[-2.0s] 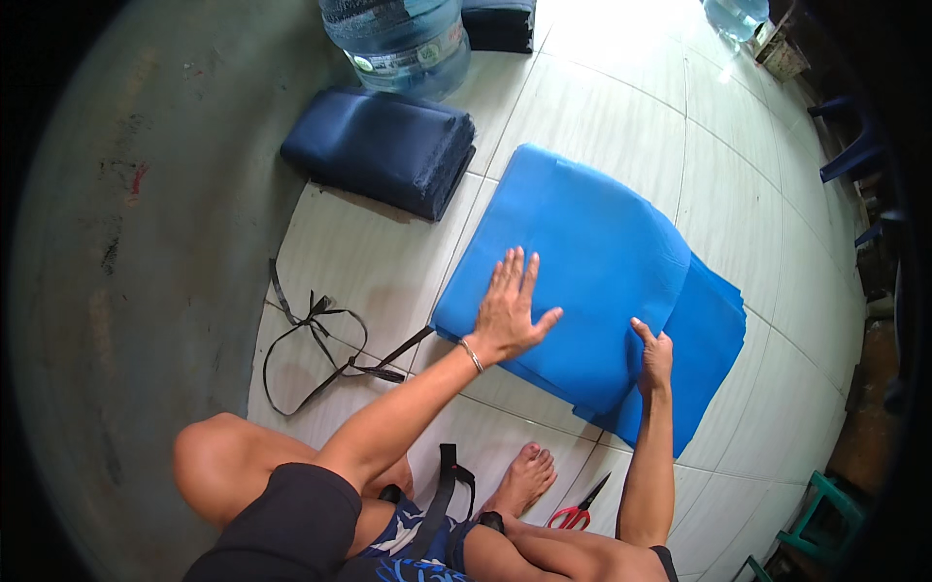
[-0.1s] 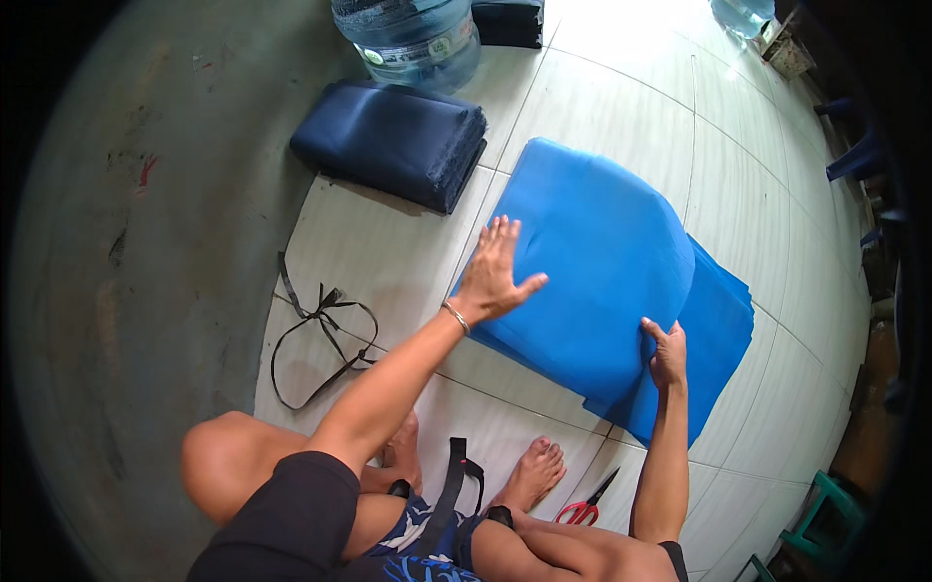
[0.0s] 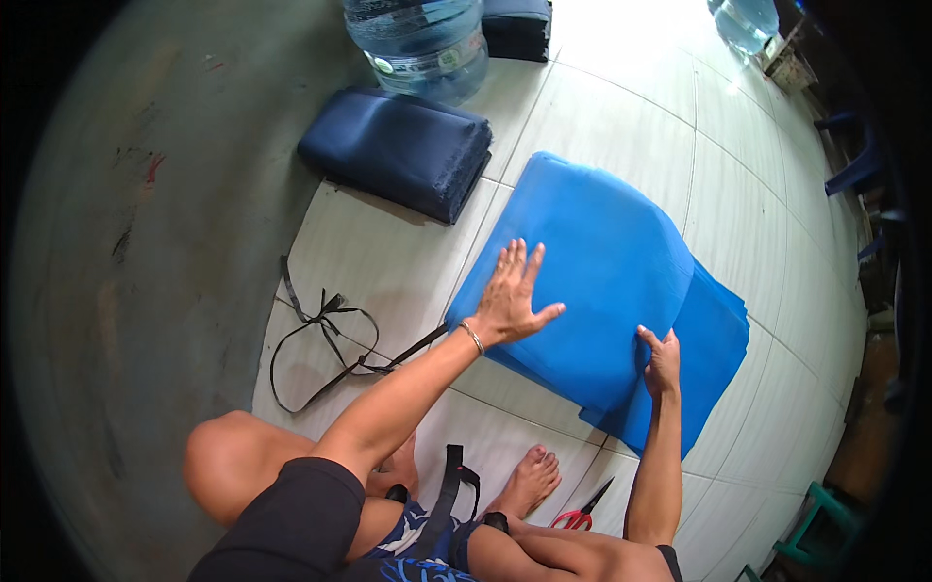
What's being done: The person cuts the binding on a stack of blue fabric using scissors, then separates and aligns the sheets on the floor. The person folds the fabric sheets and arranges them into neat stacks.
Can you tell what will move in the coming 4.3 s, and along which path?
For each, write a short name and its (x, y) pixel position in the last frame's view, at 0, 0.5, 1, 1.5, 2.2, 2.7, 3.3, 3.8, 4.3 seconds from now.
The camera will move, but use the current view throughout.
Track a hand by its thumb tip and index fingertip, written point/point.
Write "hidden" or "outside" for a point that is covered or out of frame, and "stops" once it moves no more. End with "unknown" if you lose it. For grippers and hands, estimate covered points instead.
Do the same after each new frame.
thick bunch of blue fabric sheets: (585, 279) (582, 280) (598, 289) (605, 294) (607, 296) (618, 302) stops
left hand: (559, 306)/(535, 243) (553, 300)/(529, 246) (528, 294)/(519, 252) (547, 285)/(531, 280) (541, 276)/(527, 273) (518, 265)/(505, 250) (570, 278)/(564, 283) (555, 282)/(546, 282) (526, 267)/(514, 263)
right hand: (640, 328)/(647, 314) (642, 329)/(648, 316) (658, 338)/(661, 329) (648, 340)/(652, 330) (655, 344)/(656, 332) (673, 348)/(675, 336) (661, 350)/(665, 339) stops

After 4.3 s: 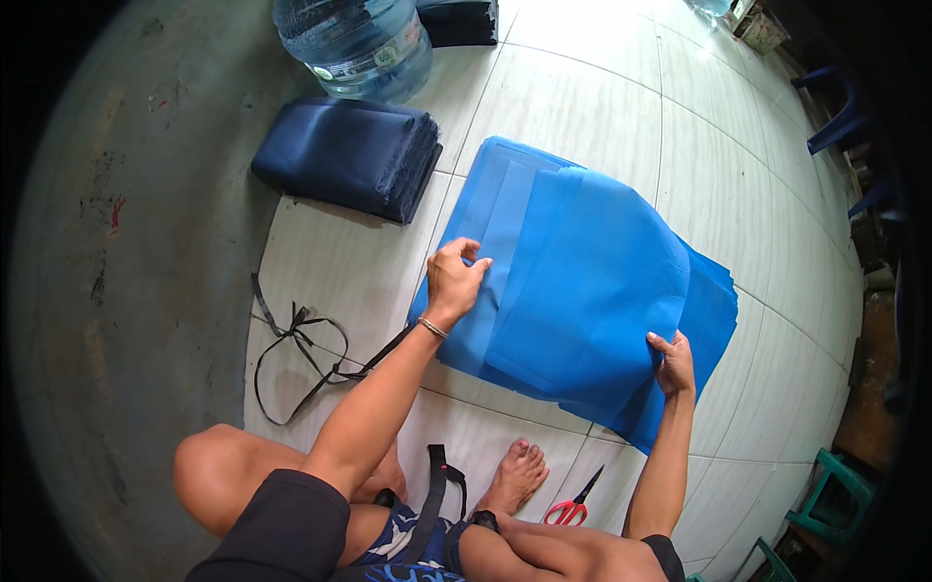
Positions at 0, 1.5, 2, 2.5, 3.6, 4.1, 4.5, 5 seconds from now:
thick bunch of blue fabric sheets: (588, 285) (592, 285) (591, 290) (765, 330) (661, 347) (656, 334) stops
left hand: (488, 257)/(475, 255) (524, 266)/(510, 265) (537, 278)/(536, 264) (722, 352)/(719, 288) (604, 382)/(602, 344) (618, 403)/(588, 343) stops
right hand: (650, 333)/(651, 323) (643, 335)/(646, 319) (644, 338)/(653, 311) (781, 407)/(784, 382) (676, 411)/(685, 394) (679, 368)/(685, 383) (691, 364)/(683, 377) (709, 362)/(691, 366)

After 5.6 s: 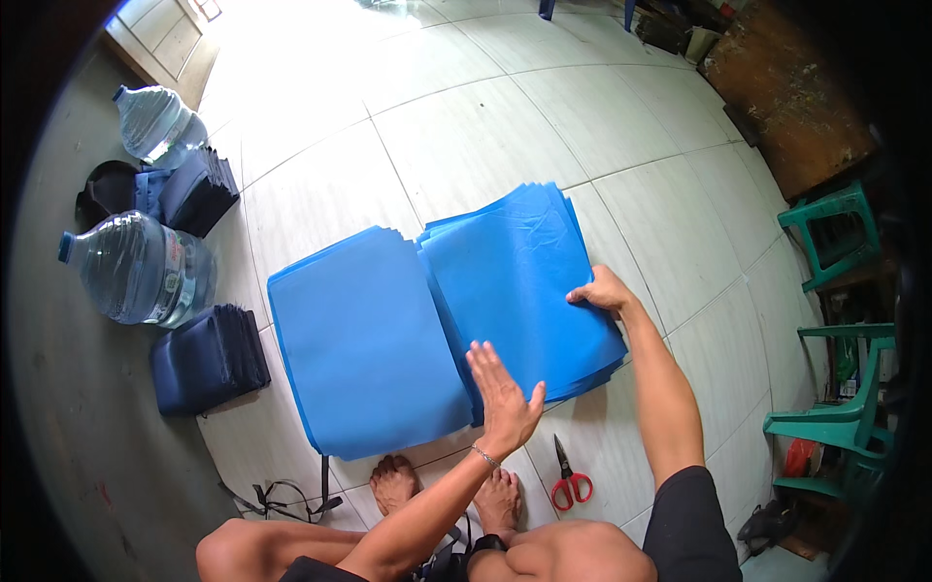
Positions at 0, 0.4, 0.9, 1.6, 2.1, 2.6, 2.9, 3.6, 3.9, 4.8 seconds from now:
thick bunch of blue fabric sheets: (521, 294) (582, 309) (622, 293) (594, 334) (601, 322) (597, 326) (599, 326) (553, 335) (557, 337) (635, 268)
left hand: (540, 382)/(484, 342) (538, 254)/(553, 232) (560, 249)/(553, 247) (513, 298)/(524, 261) (509, 293)/(506, 271) (501, 288)/(512, 264) (492, 278)/(503, 266) (516, 347)/(478, 329) (514, 327)/(496, 342) (552, 283)/(544, 284)
right hand: (570, 296)/(569, 282) (628, 287)/(611, 278) (680, 312)/(666, 298) (674, 332)/(669, 318) (677, 342)/(682, 327) (675, 339)/(683, 329) (678, 345)/(686, 336) (591, 395)/(585, 385) (592, 405)/(581, 399) (654, 339)/(652, 332)

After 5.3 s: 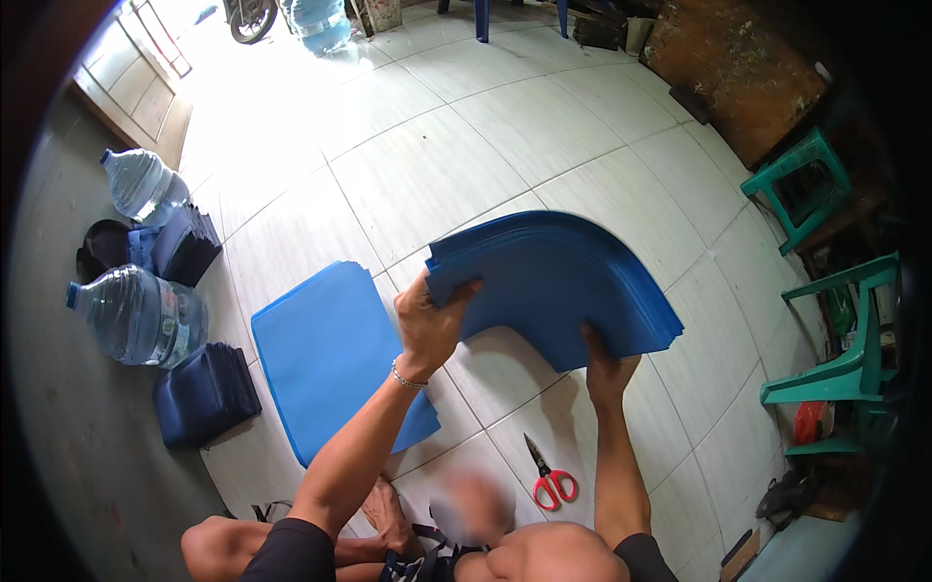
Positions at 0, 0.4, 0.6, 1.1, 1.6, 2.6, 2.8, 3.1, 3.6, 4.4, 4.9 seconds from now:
thick bunch of blue fabric sheets: (550, 279) (569, 297) (570, 268) (588, 276) (571, 355) outside outside (691, 547) (566, 415) (530, 363) (569, 355)
left hand: (476, 290)/(465, 275) (493, 291)/(485, 265) (480, 290)/(456, 243) (472, 306)/(458, 274) (455, 306)/(467, 261) (470, 298)/(462, 277) (471, 298)/(461, 277) (469, 310)/(461, 296) (449, 330)/(448, 317) (516, 318)/(544, 282) (501, 332)/(499, 334)
right hand: (585, 328)/(604, 313) (595, 328)/(609, 316) (593, 333)/(609, 321) (587, 336)/(600, 326) (590, 343)/(599, 330) (625, 314)/(624, 305) (615, 313)/(619, 300) (618, 322)/(611, 302) (646, 312)/(624, 244) (607, 373)/(592, 362) (657, 372)/(638, 361)

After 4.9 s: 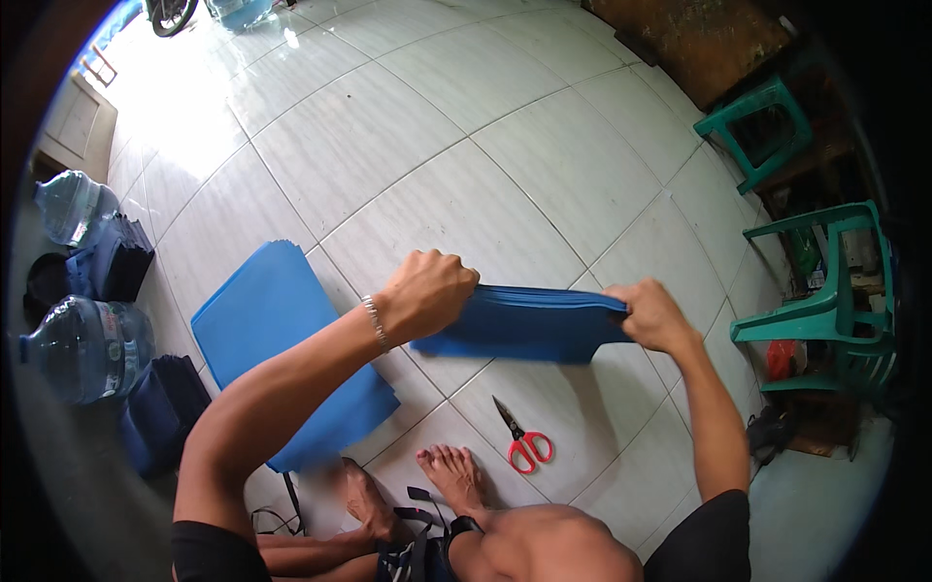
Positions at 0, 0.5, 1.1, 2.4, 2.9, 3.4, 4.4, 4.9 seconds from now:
thick bunch of blue fabric sheets: (530, 323) (535, 307) (548, 316) (603, 383) (566, 390) stops
thin bunch of blue fabric sheets: (277, 327) (277, 327) (277, 327) (277, 327) (260, 356) (251, 359) (276, 354) (273, 341)
left hand: (449, 294)/(447, 296) (425, 276)/(427, 265) (518, 235)/(572, 174) (270, 385)/(232, 356) unknown
right hand: (625, 319)/(603, 309) (617, 304)/(604, 293) (621, 332)/(622, 320) (594, 312)/(595, 307) (359, 344)/(366, 330) (351, 321)/(357, 310) (362, 322)/(365, 310) (347, 326)/(361, 311)

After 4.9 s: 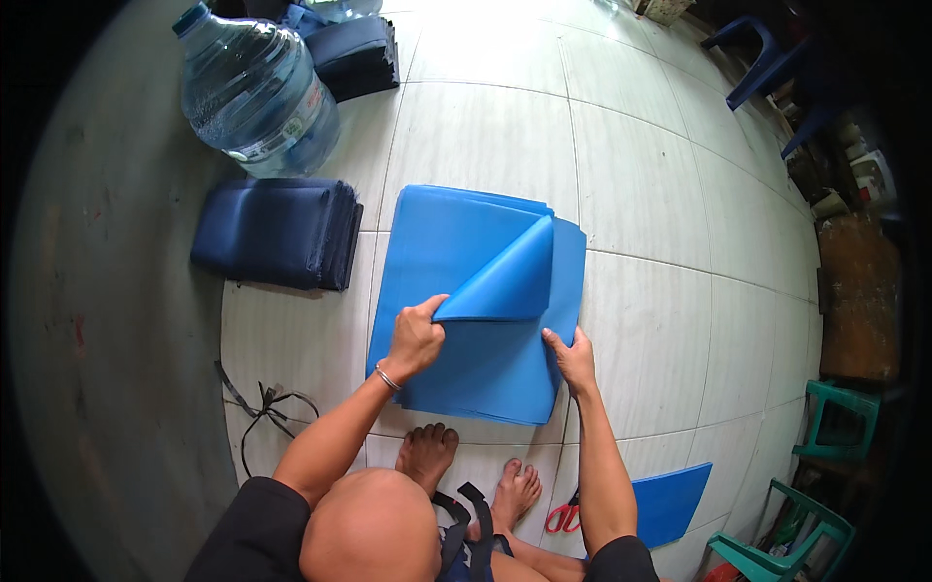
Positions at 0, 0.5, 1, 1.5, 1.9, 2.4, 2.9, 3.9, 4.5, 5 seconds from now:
thin bunch of blue fabric sheets: (510, 298) (555, 294) (638, 339) (617, 325) (621, 318) stops
few blue fabric sheets: (444, 250) (444, 250) (444, 250) (444, 250) (444, 250) (481, 299) (483, 300) (486, 300) (493, 299) (494, 300)
left hand: (430, 324)/(446, 294) (543, 309)/(541, 318) (547, 339)/(544, 313) (452, 353)/(445, 307) (473, 357)/(453, 307) (462, 338)/(425, 289) (439, 333)/(404, 290) (455, 329)/(422, 279) stops
right hand: (544, 328)/(554, 322) (550, 376)/(553, 339) (672, 380)/(668, 368) (651, 378)/(647, 366) (623, 359)/(622, 348) (549, 330)/(555, 329) (541, 335)/(549, 323) (566, 321)/(565, 315) stops

